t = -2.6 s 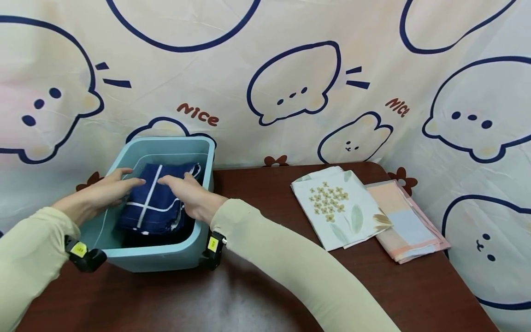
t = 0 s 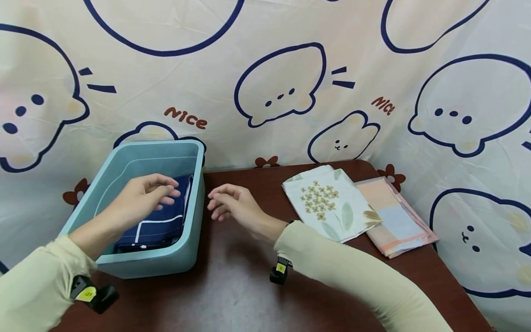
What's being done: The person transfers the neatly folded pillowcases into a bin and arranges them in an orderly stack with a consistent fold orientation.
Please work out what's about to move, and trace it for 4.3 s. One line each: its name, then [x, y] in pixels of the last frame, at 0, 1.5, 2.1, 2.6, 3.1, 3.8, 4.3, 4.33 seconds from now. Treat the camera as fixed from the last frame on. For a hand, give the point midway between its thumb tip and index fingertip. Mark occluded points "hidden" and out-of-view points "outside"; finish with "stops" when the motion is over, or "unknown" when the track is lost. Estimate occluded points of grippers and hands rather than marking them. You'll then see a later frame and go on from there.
left hand: [171, 184] [215, 200] [241, 223] [241, 227] [254, 232] [276, 226] [288, 219] [288, 218]
right hand: [205, 195] [274, 205] [290, 207] [295, 210] [303, 209] [321, 202] [329, 198] [330, 197]

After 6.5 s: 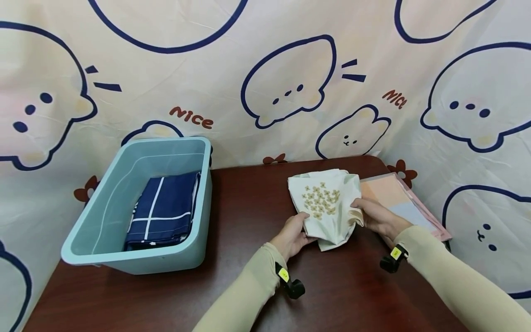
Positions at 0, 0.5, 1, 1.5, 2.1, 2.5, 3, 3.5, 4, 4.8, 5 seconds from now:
white floral pillowcase: [325, 207] [319, 212] [320, 215] [323, 220] [324, 224] [324, 226] [321, 227] [316, 229] [311, 229] [306, 225] [304, 224]
left hand: [306, 215] [312, 223] [299, 212] [303, 224] [298, 231] [296, 217] [292, 216] [283, 219] [280, 218] [274, 212] [274, 210]
right hand: [342, 204] [337, 204] [338, 218] [340, 211] [341, 218] [342, 215] [338, 212] [333, 212] [328, 212] [324, 207] [323, 205]

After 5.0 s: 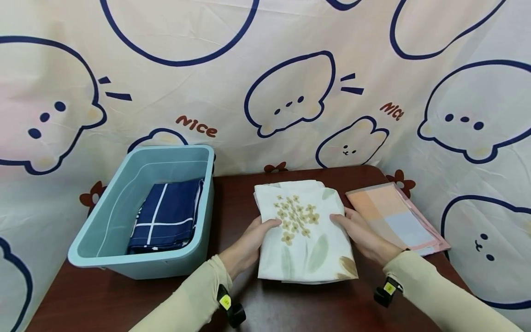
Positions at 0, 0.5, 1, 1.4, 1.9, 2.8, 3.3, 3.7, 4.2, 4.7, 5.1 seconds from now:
white floral pillowcase: [304, 230] [299, 227] [294, 220] [291, 219] [288, 216] [285, 212] [281, 210] [272, 209] [265, 210] [259, 208] [251, 207]
left hand: [274, 216] [270, 214] [264, 206] [258, 203] [255, 199] [250, 192] [246, 192] [237, 190] [230, 192] [224, 191] [218, 190]
right hand: [323, 212] [320, 209] [316, 202] [314, 198] [314, 193] [310, 191] [307, 187] [300, 185] [293, 185] [288, 183] [281, 182]

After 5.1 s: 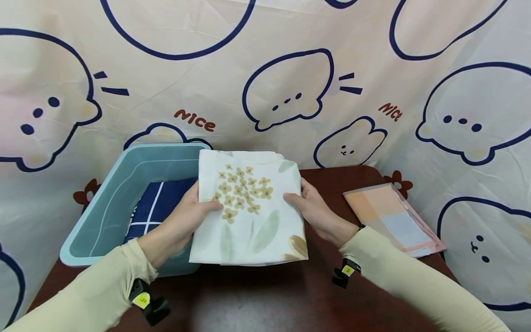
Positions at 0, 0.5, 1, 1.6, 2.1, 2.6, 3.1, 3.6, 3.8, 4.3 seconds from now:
white floral pillowcase: [248, 207] [238, 205] [224, 200] [205, 195] [189, 189] [175, 187] [161, 186] [147, 183] [143, 183] [136, 183]
left hand: [215, 189] [203, 186] [188, 179] [168, 175] [151, 171] [137, 169] [122, 167] [111, 163] [107, 162] [101, 163]
right hand: [279, 182] [270, 182] [259, 180] [243, 176] [230, 171] [217, 171] [205, 171] [192, 170] [188, 171] [180, 173]

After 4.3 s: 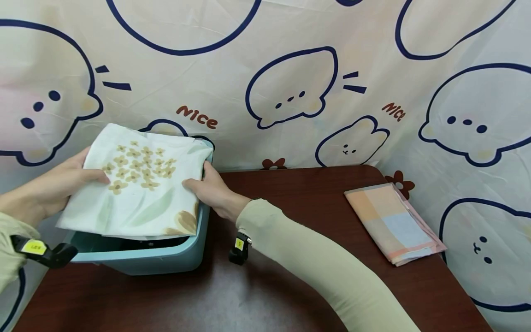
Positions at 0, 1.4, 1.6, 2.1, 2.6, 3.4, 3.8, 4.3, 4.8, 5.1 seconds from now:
white floral pillowcase: [139, 181] [145, 196] [146, 197] [149, 199] [152, 203] [156, 209] stops
left hand: [102, 159] [118, 179] [120, 178] [123, 183] unknown
right hand: [183, 170] [171, 177] [170, 177] [161, 177] [165, 177] [157, 181] [155, 183] [161, 184] [167, 179] [173, 183]

